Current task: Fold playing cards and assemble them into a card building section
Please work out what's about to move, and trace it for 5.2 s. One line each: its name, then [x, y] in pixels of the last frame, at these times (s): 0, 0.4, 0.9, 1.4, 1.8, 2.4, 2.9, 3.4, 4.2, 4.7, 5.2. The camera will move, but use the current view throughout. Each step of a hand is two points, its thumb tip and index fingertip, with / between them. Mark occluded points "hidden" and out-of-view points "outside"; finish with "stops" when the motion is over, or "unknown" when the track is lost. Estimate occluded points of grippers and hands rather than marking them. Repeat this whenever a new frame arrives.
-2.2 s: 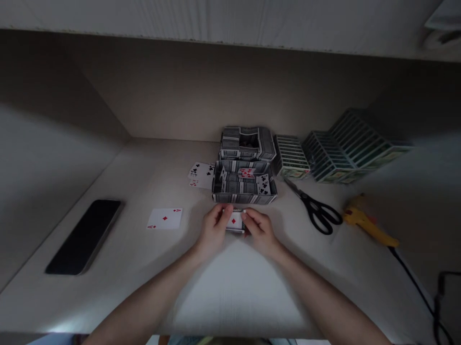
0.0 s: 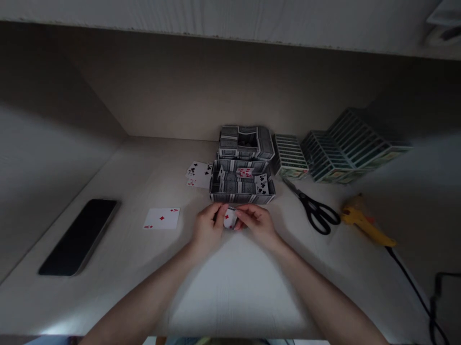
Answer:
folded three of diamonds card: [230, 218] [233, 215] [232, 214] [235, 218] [238, 219] [238, 223] [235, 225] [235, 211] [239, 217] [236, 218] [234, 223]
left hand: [226, 208]/[228, 213] [230, 213]/[230, 203] [224, 212]/[231, 203] [230, 214]/[231, 211] [230, 217]/[235, 211] [230, 219]/[239, 209] [232, 216]/[232, 199] [232, 215]/[231, 206] [227, 215]/[234, 212] [232, 214]/[234, 205] [231, 214]/[231, 217]
right hand: [237, 212]/[236, 212] [241, 207]/[240, 210] [240, 206]/[240, 208] [239, 212]/[238, 212] [240, 211]/[242, 213] [241, 209]/[244, 210] [233, 219]/[235, 215] [241, 211]/[243, 204] [244, 206]/[241, 209] [240, 212]/[241, 211] [238, 216]/[241, 221]

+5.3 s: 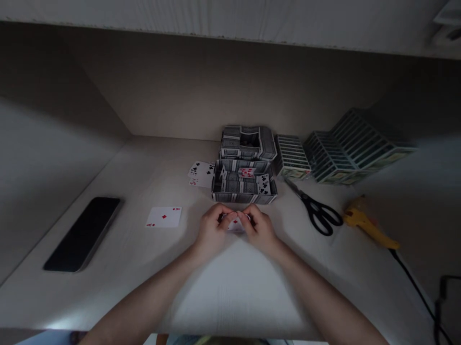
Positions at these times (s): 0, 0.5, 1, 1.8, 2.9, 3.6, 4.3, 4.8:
folded three of diamonds card: [236, 222] [236, 224] [235, 227] [235, 224] [238, 213] [239, 219] [237, 229] [234, 234]
left hand: [233, 213]/[233, 217] [232, 211]/[230, 218] [230, 208]/[231, 214] [232, 207]/[227, 219] [228, 211]/[232, 205] [236, 214]/[237, 201] [234, 211]/[232, 219] [231, 208]/[228, 221]
right hand: [240, 216]/[243, 221] [239, 216]/[242, 223] [238, 220]/[241, 225] [237, 215]/[243, 222] [248, 206]/[243, 206] [243, 208]/[241, 209] [240, 217]/[244, 227] [239, 225]/[243, 236]

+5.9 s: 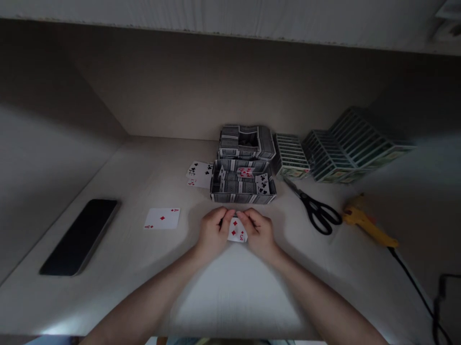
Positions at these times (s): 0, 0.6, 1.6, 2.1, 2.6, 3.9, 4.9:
folded three of diamonds card: [236, 229] [237, 215] [236, 225] [236, 228] [235, 229] [234, 236] [232, 222]
left hand: [231, 213]/[228, 226] [229, 213]/[226, 204] [233, 215]/[235, 207] [236, 214]/[234, 221] [233, 212]/[229, 221] [231, 213]/[226, 228] [229, 209]/[234, 207]
right hand: [240, 216]/[242, 226] [239, 213]/[239, 204] [240, 212]/[238, 213] [242, 213]/[242, 221] [240, 218]/[241, 229] [235, 222]/[239, 232] [237, 215]/[236, 219]

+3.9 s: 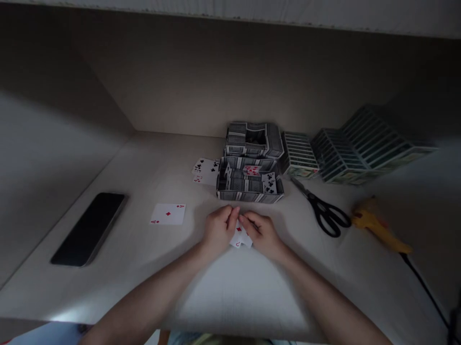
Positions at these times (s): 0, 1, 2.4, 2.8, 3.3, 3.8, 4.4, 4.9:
folded three of diamonds card: [240, 234] [238, 220] [241, 212] [242, 214] [242, 218] [242, 216] [242, 219] [232, 201]
left hand: [237, 211]/[232, 225] [236, 207]/[241, 205] [235, 206]/[235, 199] [238, 207]/[234, 201] [234, 210]/[235, 210] [234, 210]/[236, 203] [234, 210]/[237, 208] [223, 200]/[221, 190]
right hand: [241, 220]/[244, 230] [243, 213]/[242, 217] [251, 207]/[251, 204] [246, 210]/[248, 203] [246, 213]/[246, 205] [253, 211]/[243, 209] [247, 220]/[240, 211] [257, 207]/[250, 208]

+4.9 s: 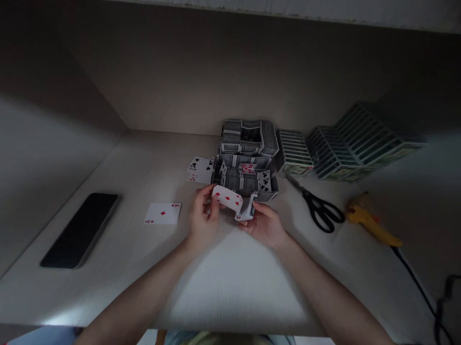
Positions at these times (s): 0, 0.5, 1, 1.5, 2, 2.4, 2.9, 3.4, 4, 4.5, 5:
folded three of diamonds card: [227, 199] [226, 202] [225, 204] [219, 204] [225, 198] [238, 211] [242, 213] [238, 211] [237, 219] [238, 218] [233, 219]
folded red diamond playing card: [246, 210] [252, 208] [250, 209] [252, 211] [256, 207] [259, 205] [251, 209] [247, 211] [241, 218] [242, 217] [243, 212]
left hand: [217, 198]/[216, 188] [218, 199]/[219, 195] [218, 199]/[219, 196] [216, 198]/[218, 194] [217, 199]/[217, 194] [234, 225]/[237, 210] [243, 230]/[239, 220] [238, 226]/[234, 222] [236, 230]/[233, 228] [237, 229]/[236, 227] [244, 229]/[240, 213]
right hand: [251, 205]/[244, 205] [261, 201]/[244, 203] [262, 202]/[243, 205] [264, 205]/[242, 202] [270, 201]/[246, 198] [271, 199]/[251, 195] [258, 207]/[248, 200] [251, 210]/[245, 201] [241, 216]/[238, 206] [240, 216]/[240, 208] [241, 214]/[238, 203]

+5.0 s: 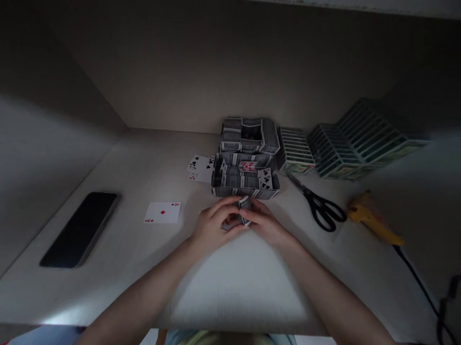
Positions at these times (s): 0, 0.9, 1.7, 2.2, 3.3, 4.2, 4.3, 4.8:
folded three of diamonds card: [234, 218] [237, 221] [248, 221] [241, 209] stops
folded red diamond playing card: [244, 211] [247, 208] [237, 216] [249, 203] stops
left hand: [245, 228]/[241, 212] [248, 238]/[240, 194] [230, 235]/[240, 219] [241, 222]/[239, 196] [240, 219]/[238, 195] [235, 217]/[238, 196] [234, 216]/[238, 196] [239, 218]/[240, 196]
right hand: [242, 213]/[238, 202] [239, 220]/[240, 201] [231, 233]/[238, 202] [249, 207]/[249, 192] [249, 203]/[241, 194] [242, 211]/[238, 201] [240, 213]/[238, 200] [242, 209]/[244, 214]

